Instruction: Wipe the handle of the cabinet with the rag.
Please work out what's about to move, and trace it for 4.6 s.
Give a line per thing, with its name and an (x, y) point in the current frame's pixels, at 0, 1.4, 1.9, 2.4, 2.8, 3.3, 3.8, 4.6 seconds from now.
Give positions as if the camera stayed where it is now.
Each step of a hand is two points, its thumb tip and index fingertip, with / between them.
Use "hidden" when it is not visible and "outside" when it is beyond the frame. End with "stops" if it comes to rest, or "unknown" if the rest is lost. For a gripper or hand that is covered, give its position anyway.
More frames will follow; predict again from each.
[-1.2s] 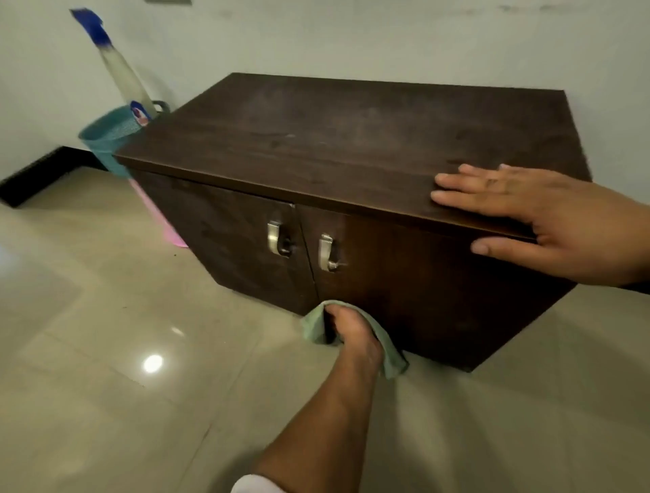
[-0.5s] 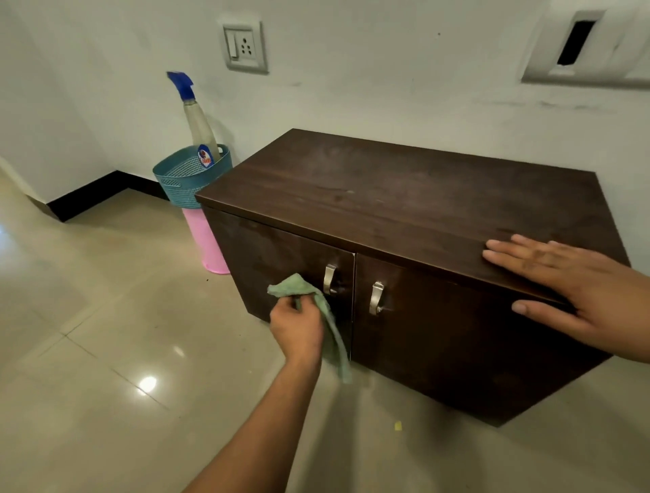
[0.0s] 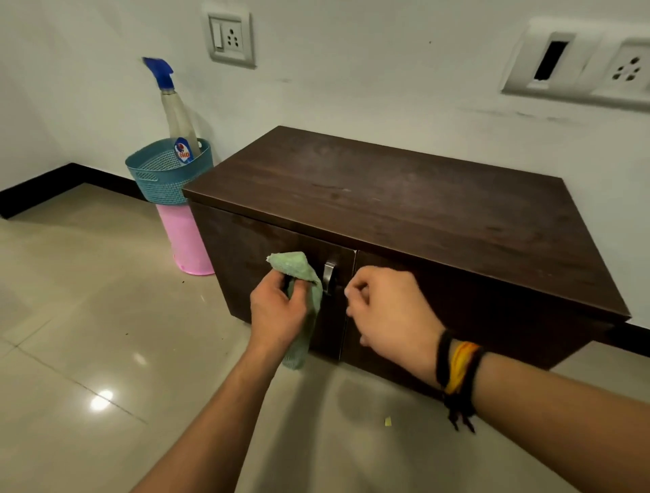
green cleaning rag: (303, 290) (311, 283) (315, 276) (317, 281) (319, 278) (298, 326) (346, 299) (359, 307)
left hand: (305, 276)/(304, 273) (317, 292)/(322, 291) (318, 285)/(318, 298) (322, 282)/(317, 295) (320, 284)/(318, 298) (301, 326)/(303, 317) (343, 297)/(345, 304) (356, 319)/(363, 308)
right hand: (349, 284)/(344, 295) (327, 259)/(329, 275) (337, 257)/(335, 268) (337, 259)/(336, 266) (336, 258)/(335, 266) (358, 265)/(355, 284) (383, 296)/(380, 303) (379, 290)/(377, 297)

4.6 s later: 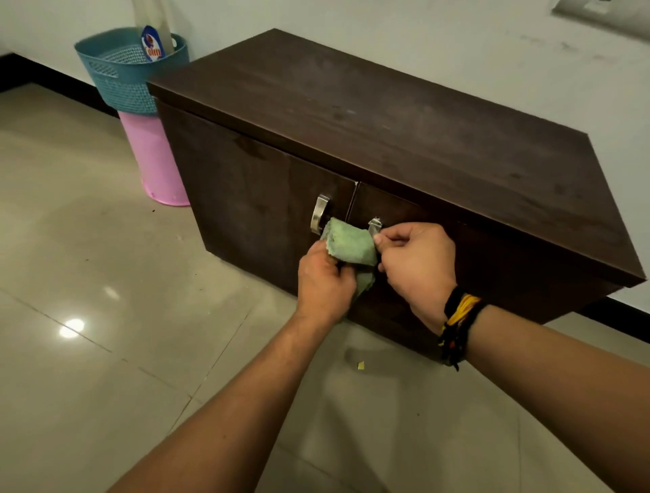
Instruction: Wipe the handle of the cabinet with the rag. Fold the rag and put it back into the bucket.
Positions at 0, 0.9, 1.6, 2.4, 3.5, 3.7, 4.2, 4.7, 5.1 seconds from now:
green cleaning rag: (351, 249) (360, 232) (353, 253) (372, 248) hidden hidden outside hidden outside
left hand: (346, 262)/(356, 251) (368, 233)/(353, 256) (377, 266)/(364, 240) (381, 227)/(395, 208) unknown
right hand: (375, 233)/(374, 239) (379, 235)/(372, 240) (377, 235)/(374, 238) (409, 223)/(396, 251) unknown

